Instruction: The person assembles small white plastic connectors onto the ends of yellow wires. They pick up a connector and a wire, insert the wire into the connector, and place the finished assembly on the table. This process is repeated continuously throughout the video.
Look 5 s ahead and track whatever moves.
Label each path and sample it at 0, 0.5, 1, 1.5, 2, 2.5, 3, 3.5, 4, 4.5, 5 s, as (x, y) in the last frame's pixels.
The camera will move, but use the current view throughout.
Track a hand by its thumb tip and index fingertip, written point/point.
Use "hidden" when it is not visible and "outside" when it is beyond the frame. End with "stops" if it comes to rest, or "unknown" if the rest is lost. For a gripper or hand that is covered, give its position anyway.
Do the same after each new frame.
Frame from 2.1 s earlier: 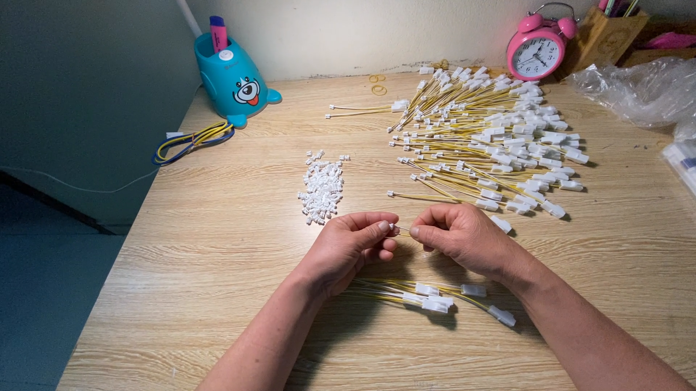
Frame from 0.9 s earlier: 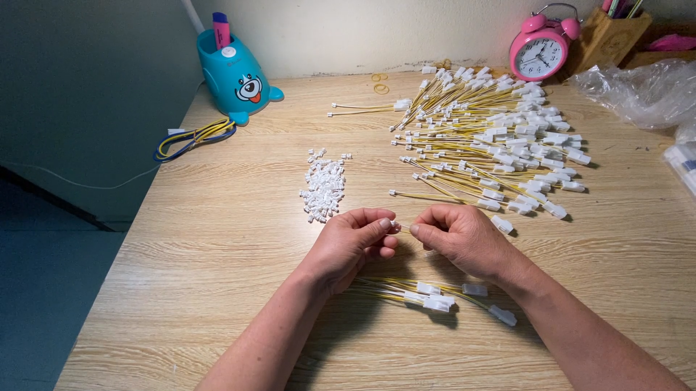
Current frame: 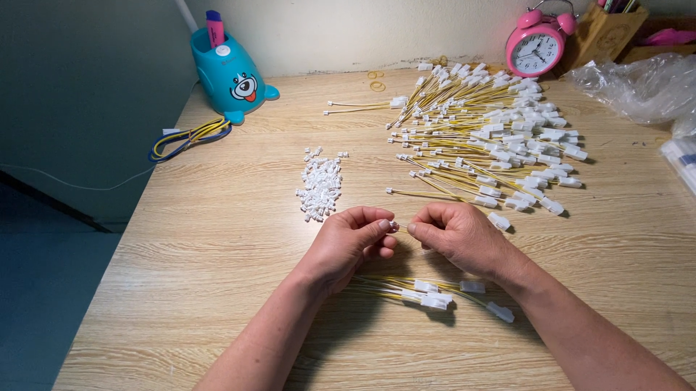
right hand: (412, 233)/(413, 239) (414, 237)/(417, 242) (413, 236)/(415, 241) (413, 235)/(418, 242) (413, 235)/(412, 231) (414, 230)/(413, 229) (414, 231)/(412, 228) (415, 228)/(414, 226) (413, 223)/(413, 222) (414, 228)/(413, 226) (415, 229)/(414, 227)

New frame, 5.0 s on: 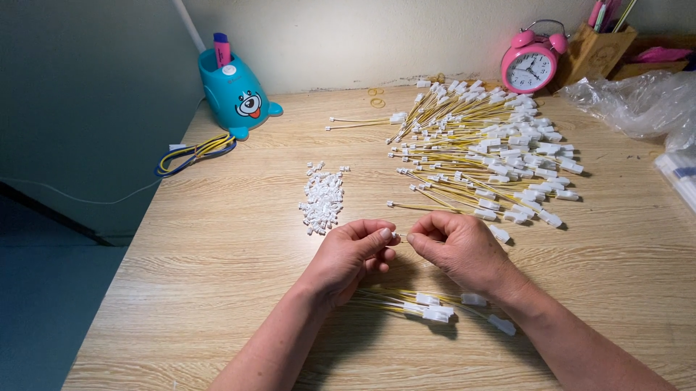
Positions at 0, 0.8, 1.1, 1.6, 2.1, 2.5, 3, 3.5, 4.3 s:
yellow wire pair with white plug: (405, 236) (429, 240) (429, 241) (430, 239) (429, 240) (411, 234) (399, 232) (402, 230) (404, 228)
small white connector: (394, 235) (396, 235) (395, 234) (396, 231) (400, 235) (390, 226) (383, 223) (388, 225) (391, 228)
left hand: (391, 230)/(394, 230) (393, 232)/(395, 229) (391, 231)/(395, 228) (393, 230)/(394, 229) (398, 235)/(401, 236) (387, 225)/(391, 229) (379, 219)/(385, 225) (383, 220)/(390, 227) (386, 225)/(395, 233)
right hand: (413, 243)/(412, 241) (413, 239)/(414, 239) (411, 241)/(410, 239) (412, 241)/(410, 238) (410, 243)/(409, 242) (398, 239)/(398, 229) (395, 243)/(399, 242) (402, 229)/(405, 231) (406, 230)/(414, 238)

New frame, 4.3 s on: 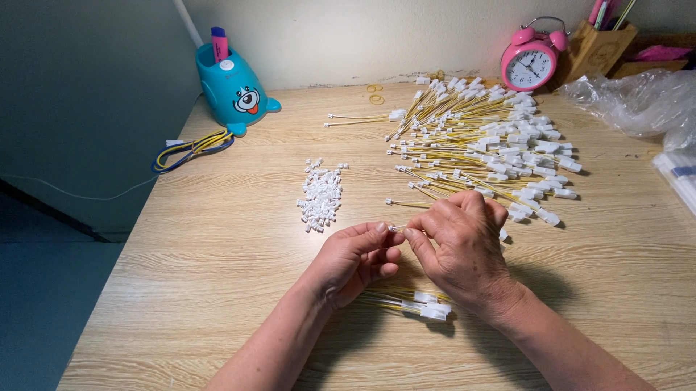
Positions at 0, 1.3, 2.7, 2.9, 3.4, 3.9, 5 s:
yellow wire pair with white plug: (403, 227) (406, 230) (410, 233) (418, 235) (422, 243) (431, 198) (447, 218)
yellow wire pair with white plug: (436, 295) (436, 295) (436, 295) (436, 295) (436, 295) (436, 295) (443, 240)
small white connector: (390, 227) (391, 230) (393, 229) (390, 230) (395, 235) (408, 202) (402, 206)
left hand: (385, 224)/(394, 232) (386, 226)/(395, 234) (386, 225)/(394, 231) (385, 226)/(391, 232) (391, 231)/(396, 237) (379, 220)/(378, 211) (385, 229)/(382, 213)
right hand: (405, 229)/(413, 237) (406, 232)/(415, 242) (401, 237)/(410, 230) (399, 239)/(407, 220) (401, 242)/(408, 245) (425, 206)/(427, 202) (465, 246)/(461, 246)

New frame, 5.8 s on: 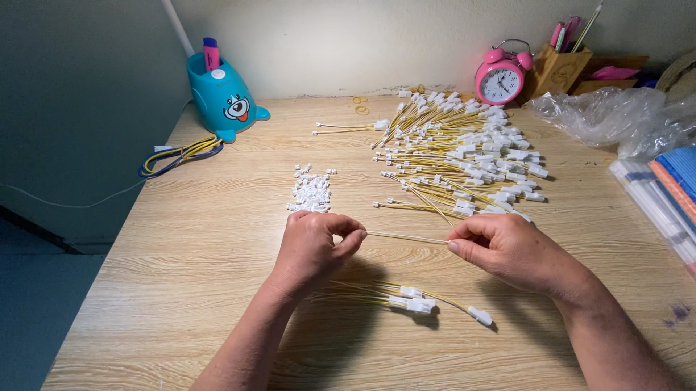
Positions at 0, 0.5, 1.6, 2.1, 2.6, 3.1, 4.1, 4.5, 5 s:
yellow wire pair with white plug: (411, 238) (396, 250) (383, 245) (408, 242) (411, 243) (419, 241) (423, 240) (423, 239) (418, 235)
small white connector: hidden hidden hidden hidden hidden hidden (362, 221) (374, 224) (381, 227)
left hand: (362, 233)/(365, 236) (369, 251)/(371, 249) (369, 243)/(372, 245) (373, 245)/(373, 245) (371, 254)/(371, 254) (329, 222)/(326, 210) (358, 216)/(360, 218) (370, 221)/(375, 222) (377, 224)/(384, 225)
right hand: (453, 247)/(450, 251) (400, 250)/(398, 244) (391, 250)/(390, 249) (391, 246)/(391, 249) (394, 247)/(392, 246) (393, 245)/(391, 246) (398, 242)/(394, 244) (398, 240)/(396, 243) (400, 237)/(403, 241)

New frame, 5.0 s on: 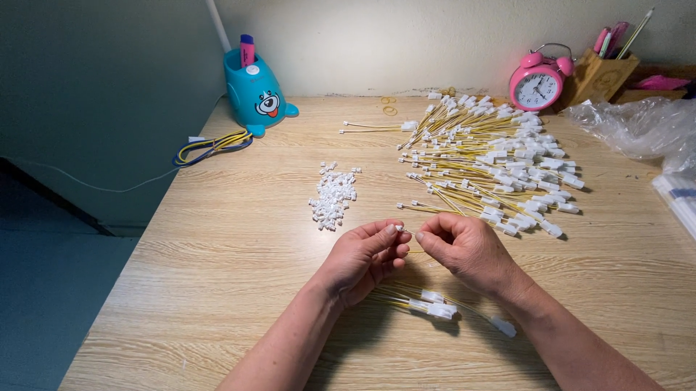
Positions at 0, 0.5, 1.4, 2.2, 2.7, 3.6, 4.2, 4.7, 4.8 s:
right hand: (418, 240)/(420, 243) (419, 237)/(423, 239) (409, 229)/(404, 225) (408, 229)/(404, 232) (413, 229)/(422, 239) (414, 230)/(426, 245) (410, 231)/(414, 242) stops

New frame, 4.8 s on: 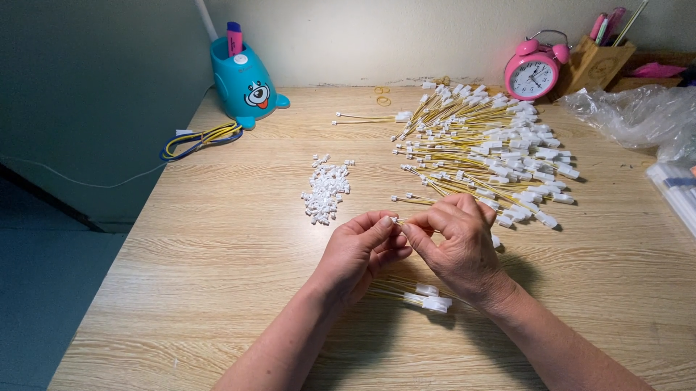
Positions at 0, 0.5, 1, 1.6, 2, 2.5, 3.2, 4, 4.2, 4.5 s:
yellow wire pair with white plug: (433, 230) (435, 232) (411, 216) (420, 208) (420, 212) (420, 213) (432, 227) stops
yellow wire pair with white plug: (461, 301) (461, 301) (461, 301) (461, 301) (461, 301) (461, 301) (458, 295) (443, 244) stops
small white connector: (395, 219) (397, 220) (364, 206) (364, 207) (363, 207) (370, 208) (382, 213) stops
left hand: (391, 218)/(397, 218) (392, 220)/(399, 220) (361, 204)/(367, 204) (361, 205)/(366, 206) (360, 204)/(365, 206) (368, 209)/(369, 203) (382, 219)/(387, 211) (387, 218)/(396, 225) (392, 227)/(398, 228) (391, 229)/(393, 228)
right hand: (405, 225)/(407, 234) (404, 225)/(406, 233) (422, 223)/(422, 220) (447, 213)/(442, 200) (456, 224)/(461, 181) (450, 226)/(453, 196) (495, 302)/(494, 296) (488, 259)/(494, 255) (488, 259)/(493, 246) (479, 262)/(482, 234)

